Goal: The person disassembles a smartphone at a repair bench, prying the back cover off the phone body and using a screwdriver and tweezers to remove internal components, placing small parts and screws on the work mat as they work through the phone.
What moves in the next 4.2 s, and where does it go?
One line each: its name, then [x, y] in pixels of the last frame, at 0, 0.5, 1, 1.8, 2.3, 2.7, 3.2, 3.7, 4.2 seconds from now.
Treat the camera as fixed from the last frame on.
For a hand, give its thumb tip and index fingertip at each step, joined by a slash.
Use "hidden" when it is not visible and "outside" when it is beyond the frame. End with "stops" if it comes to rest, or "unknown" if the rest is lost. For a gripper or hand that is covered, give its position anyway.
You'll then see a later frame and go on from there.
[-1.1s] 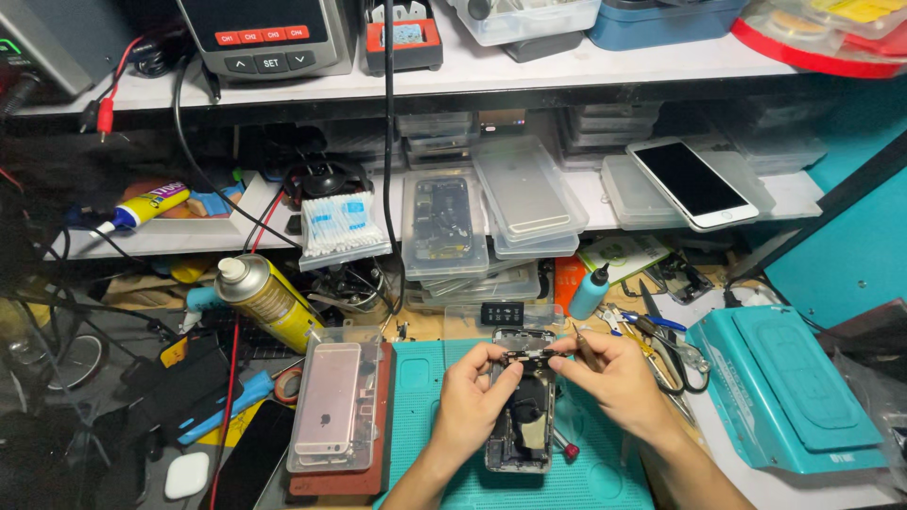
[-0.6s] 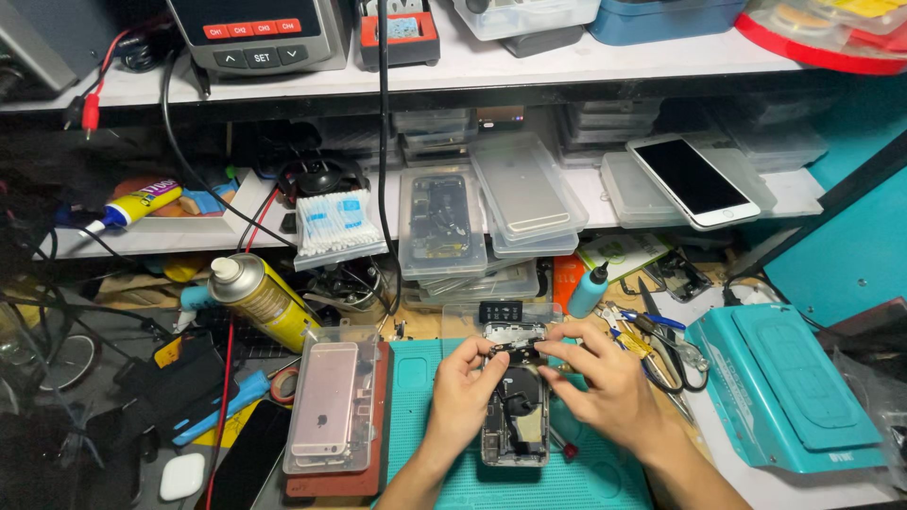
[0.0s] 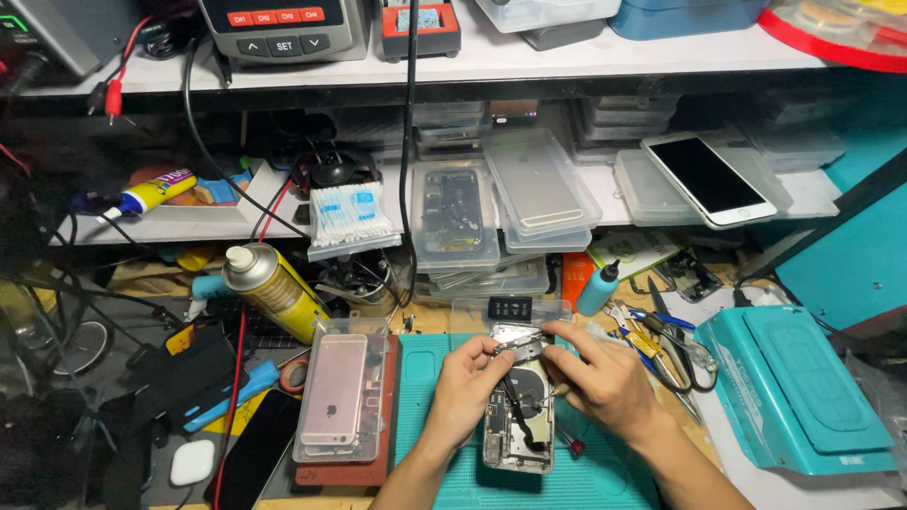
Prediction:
metal tweezers: [561, 387] [560, 384] [550, 387] [545, 392] [541, 398] [579, 367] [582, 338] [581, 346] [580, 351]
left hand: [509, 354]/[511, 355] [502, 354]/[504, 337] [490, 349]/[490, 310] [496, 347]/[505, 322] [505, 351]/[504, 330] [504, 351]/[504, 330] [514, 353]/[513, 332] [514, 355]/[513, 333] [511, 349]/[517, 348]
right hand: [553, 374]/[551, 351] [550, 354]/[556, 346] [545, 354]/[548, 346] [548, 367]/[549, 351] [549, 377]/[538, 349] [556, 351]/[557, 330] [549, 342]/[547, 336] [549, 344]/[550, 337] [544, 356]/[546, 333]

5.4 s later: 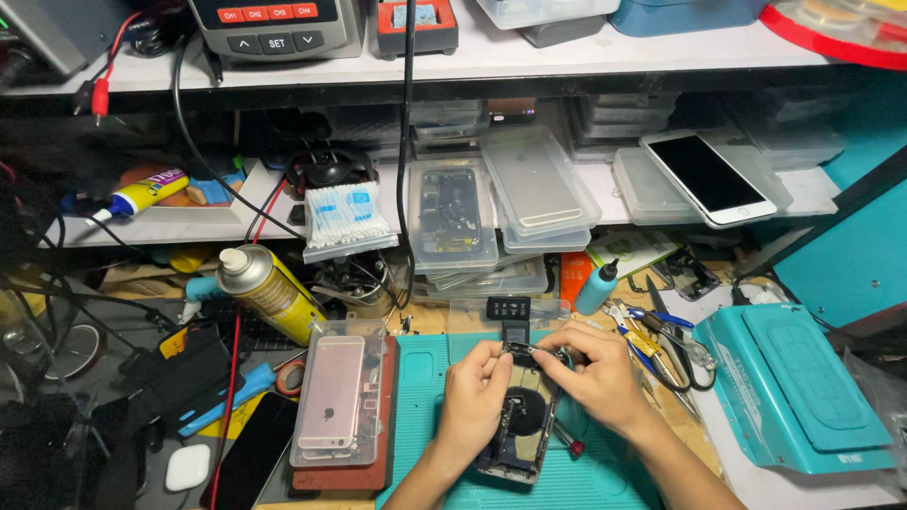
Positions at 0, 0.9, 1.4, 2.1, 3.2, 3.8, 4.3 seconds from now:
metal tweezers: [572, 357] [557, 359] [551, 368] [568, 349] [564, 339] stops
left hand: [510, 358]/[518, 359] [504, 359]/[518, 343] [515, 357]/[514, 349] [519, 346]/[514, 342] [521, 337]/[515, 339] [523, 342]/[518, 340] [526, 343]/[522, 342]

